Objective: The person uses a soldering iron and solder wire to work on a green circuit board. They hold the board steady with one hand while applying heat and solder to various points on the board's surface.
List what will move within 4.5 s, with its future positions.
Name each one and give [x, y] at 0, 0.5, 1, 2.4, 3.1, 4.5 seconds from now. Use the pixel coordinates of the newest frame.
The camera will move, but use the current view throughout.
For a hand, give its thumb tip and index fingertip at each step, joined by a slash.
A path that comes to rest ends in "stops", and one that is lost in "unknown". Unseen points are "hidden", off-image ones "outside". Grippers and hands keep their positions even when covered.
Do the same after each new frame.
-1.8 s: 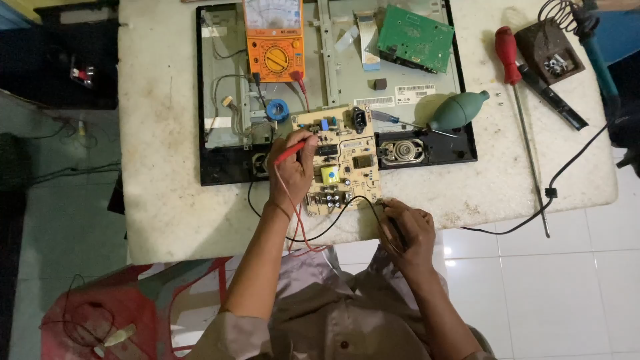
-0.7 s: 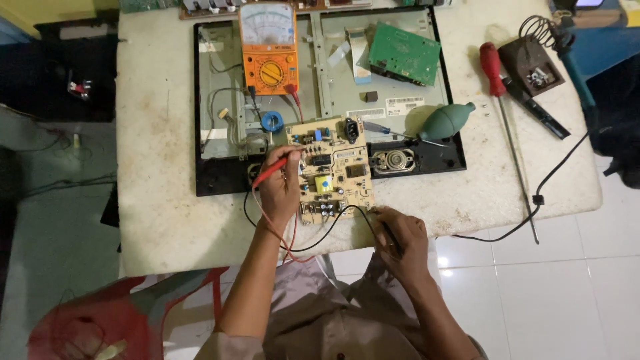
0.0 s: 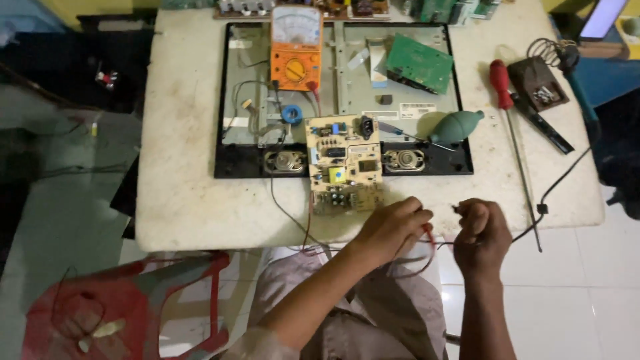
green and beige circuit board: [344, 165] [344, 165] [344, 165] [350, 160] [360, 139] [325, 151]
red multimeter probe: [427, 230] [431, 225] [415, 219] [415, 246] stops
black multimeter probe: [459, 210] [440, 209] [453, 213] [453, 213] [453, 213] [449, 217]
left hand: [423, 229]/[430, 220] [422, 224]/[419, 220] [328, 173]/[308, 155] [334, 177]/[325, 165] [344, 169]/[323, 126] [293, 160]/[299, 147]
right hand: [480, 207]/[459, 210] [436, 232]/[444, 200] [422, 250]/[405, 237] [389, 177]/[404, 156] [371, 153]/[384, 128] [447, 227]/[440, 212]

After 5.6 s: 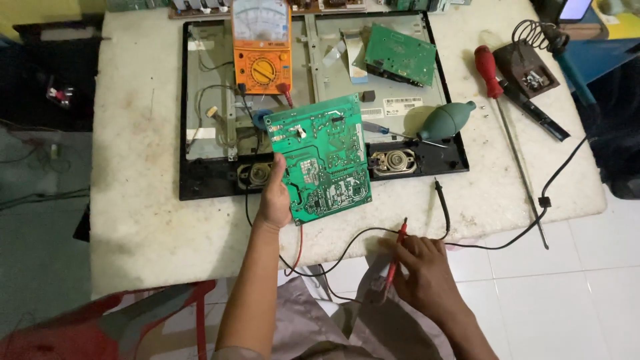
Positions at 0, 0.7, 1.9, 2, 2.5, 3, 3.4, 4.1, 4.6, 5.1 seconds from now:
green and beige circuit board: [320, 158] [303, 162] [321, 159] [322, 160] [327, 157] [329, 160] [325, 163] stops
red multimeter probe: [397, 251] [393, 226] stops
green rubber air blower: [445, 121] [445, 121] [409, 181] [410, 179] [392, 159] [373, 129] [394, 163] [500, 128] [517, 143] [517, 143]
left hand: [290, 180]/[281, 158] [259, 170]/[271, 156] [277, 169]/[282, 153] [274, 169]/[285, 152] [281, 170]/[288, 151] [283, 173]/[287, 154] [278, 173]/[287, 158] [307, 152]/[276, 134] [297, 167]/[279, 145] [244, 153]/[239, 142]
right hand: [398, 269]/[380, 243] [455, 206]/[454, 193] [392, 205]/[418, 161] [389, 197]/[413, 158] [369, 159]/[385, 146] [355, 128]/[371, 114] [371, 175]/[387, 155] [482, 133]/[509, 110] [543, 124]/[544, 120] [453, 202]/[461, 191]

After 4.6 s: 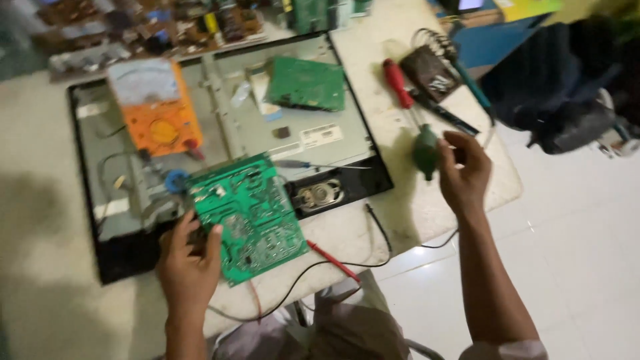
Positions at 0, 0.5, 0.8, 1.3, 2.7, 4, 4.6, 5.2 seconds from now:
red multimeter probe: [333, 260] [333, 260] [333, 260] [340, 258] [354, 239] [358, 244] stops
blue solder wire spool: [176, 181] [176, 181] [176, 177] [143, 178] [105, 343] [277, 331] outside [290, 329]
left hand: [216, 231]/[193, 213] [150, 235]/[142, 225] [185, 183]/[168, 166] [146, 177]/[145, 164] [110, 312]/[141, 300] [289, 356]/[269, 323] outside/[298, 356] [299, 359]/[292, 313]
right hand: [442, 142]/[444, 136] [375, 234]/[380, 223] [381, 270]/[383, 261] [348, 269]/[347, 264] [353, 279]/[354, 259] outside/[291, 314] [307, 314]/[291, 308] [313, 356]/[307, 343]

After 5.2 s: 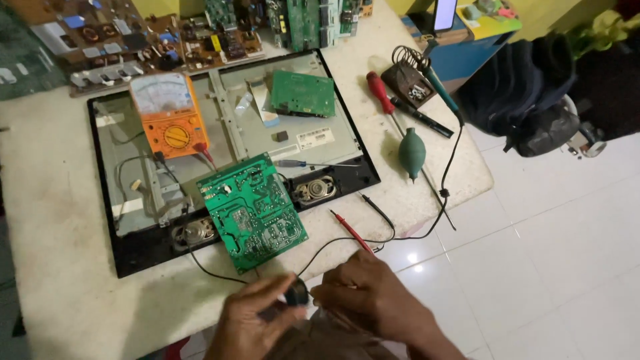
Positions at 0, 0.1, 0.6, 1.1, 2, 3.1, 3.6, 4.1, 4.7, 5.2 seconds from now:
blue solder wire spool: [295, 292] [315, 322] [271, 276] [278, 300] [185, 287] [262, 297] [247, 273] [227, 252] [217, 249] [217, 248]
teal soldering iron: [443, 91] [443, 91] [443, 91] [443, 91] [441, 78] [315, 266] [314, 235] [325, 234] [313, 245] [307, 243]
left hand: [304, 316]/[297, 278] [316, 340]/[318, 298] [285, 297]/[268, 267] [273, 313]/[276, 282] [200, 269]/[195, 268] [282, 290]/[282, 287] [262, 271]/[256, 255] [239, 248]/[229, 237] [231, 238]/[215, 234] [232, 236]/[217, 232]
right hand: [316, 299]/[311, 291] [324, 299]/[316, 295] [316, 316]/[310, 312] [317, 271]/[313, 272] [464, 82]/[458, 86] [308, 275]/[319, 268] [298, 247]/[306, 244] [330, 236]/[322, 218] [308, 235]/[314, 227] [304, 234]/[307, 228]

